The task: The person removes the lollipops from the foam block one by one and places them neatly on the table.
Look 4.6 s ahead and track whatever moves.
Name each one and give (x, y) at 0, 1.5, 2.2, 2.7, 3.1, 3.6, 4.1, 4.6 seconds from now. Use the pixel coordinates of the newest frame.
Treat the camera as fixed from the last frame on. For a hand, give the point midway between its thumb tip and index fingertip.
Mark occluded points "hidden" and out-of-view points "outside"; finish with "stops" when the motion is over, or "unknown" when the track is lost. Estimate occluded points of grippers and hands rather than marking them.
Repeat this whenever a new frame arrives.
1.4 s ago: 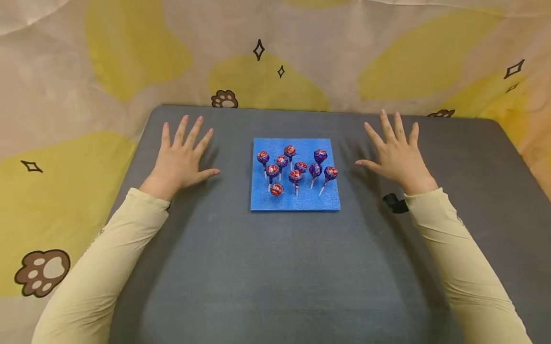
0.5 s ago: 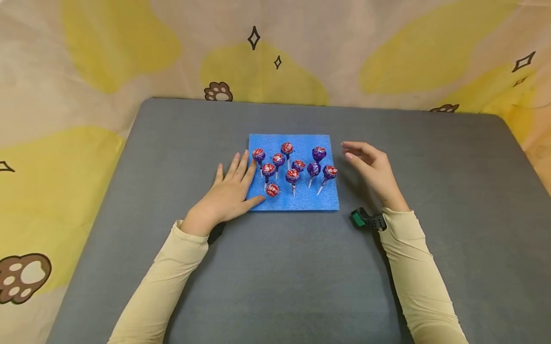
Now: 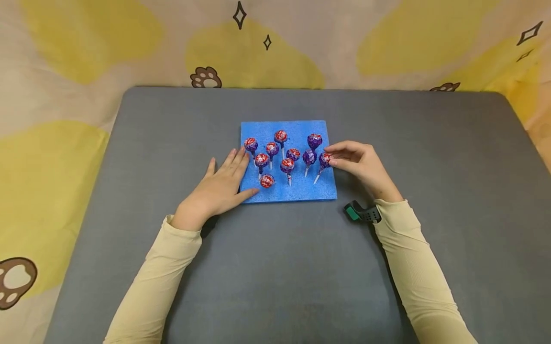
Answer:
purple wrapped lollipop: (325, 162) (325, 160) (329, 153) (335, 149) (344, 148) (342, 150) stops
right hand: (324, 157) (322, 158) (326, 150) (334, 143) (343, 143) stops

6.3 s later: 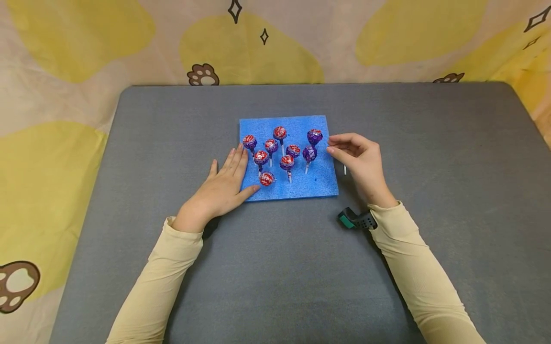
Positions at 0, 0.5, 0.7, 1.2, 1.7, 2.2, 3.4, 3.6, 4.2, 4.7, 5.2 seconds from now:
purple wrapped lollipop: (309, 156) (309, 156) (309, 156) (308, 156) (307, 156) (308, 157) (310, 156) (311, 156) (315, 153) (325, 147) (337, 142)
right hand: (326, 144) (310, 154) (310, 155) (309, 155) (307, 154) (306, 156) (309, 155) (310, 154) (315, 150) (326, 144) (339, 137)

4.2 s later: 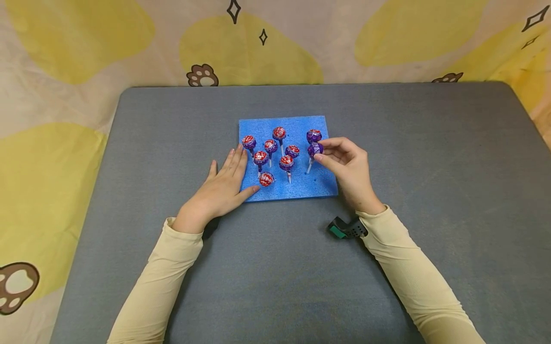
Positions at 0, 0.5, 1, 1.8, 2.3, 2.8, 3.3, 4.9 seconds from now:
purple wrapped lollipop: (314, 153) (325, 147) (337, 142) (357, 139) (357, 146) stops
right hand: (314, 150) (326, 143) (338, 137) (358, 134) (358, 140) (357, 139) (355, 139) (365, 137)

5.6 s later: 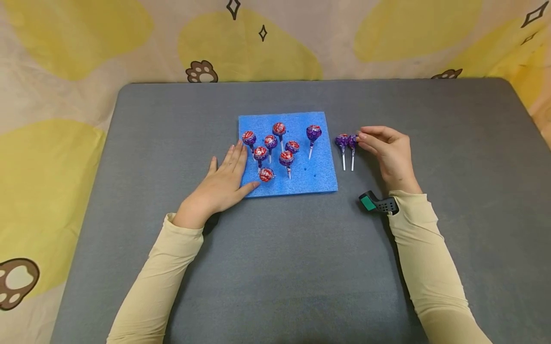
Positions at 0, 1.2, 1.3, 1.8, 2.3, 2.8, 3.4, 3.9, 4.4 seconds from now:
purple wrapped lollipop: (313, 136) (313, 137) (313, 137) (312, 137) (313, 137) (314, 137) (321, 132) (331, 128) (340, 127)
right hand: (358, 131) (315, 133) (314, 132) (312, 133) (313, 134) (314, 134) (322, 128) (334, 124) (344, 123)

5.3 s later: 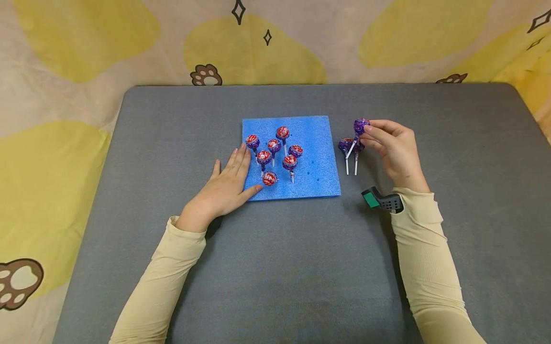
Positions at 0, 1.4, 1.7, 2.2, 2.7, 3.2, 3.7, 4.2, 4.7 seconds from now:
purple wrapped lollipop: (360, 130) (373, 140) (373, 143) (373, 147) stops
right hand: (363, 125) (378, 133) (377, 136) (375, 139) (373, 139) (370, 140) (367, 141) (369, 142) (381, 133)

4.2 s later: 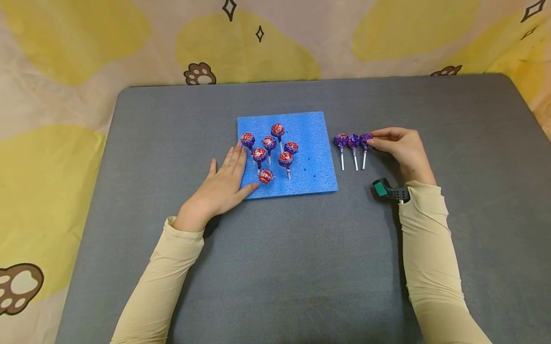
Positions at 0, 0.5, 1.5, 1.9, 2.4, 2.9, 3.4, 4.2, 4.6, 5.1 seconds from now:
purple and red wrapped lollipop: (286, 161) (286, 161) (286, 161) (286, 161) (286, 161) (286, 161) (284, 163) (289, 160) (293, 154) (303, 149)
right hand: (365, 137) (376, 127) (339, 135) (314, 149) (299, 162) (289, 168) (284, 172) (288, 169) (290, 166) (299, 159)

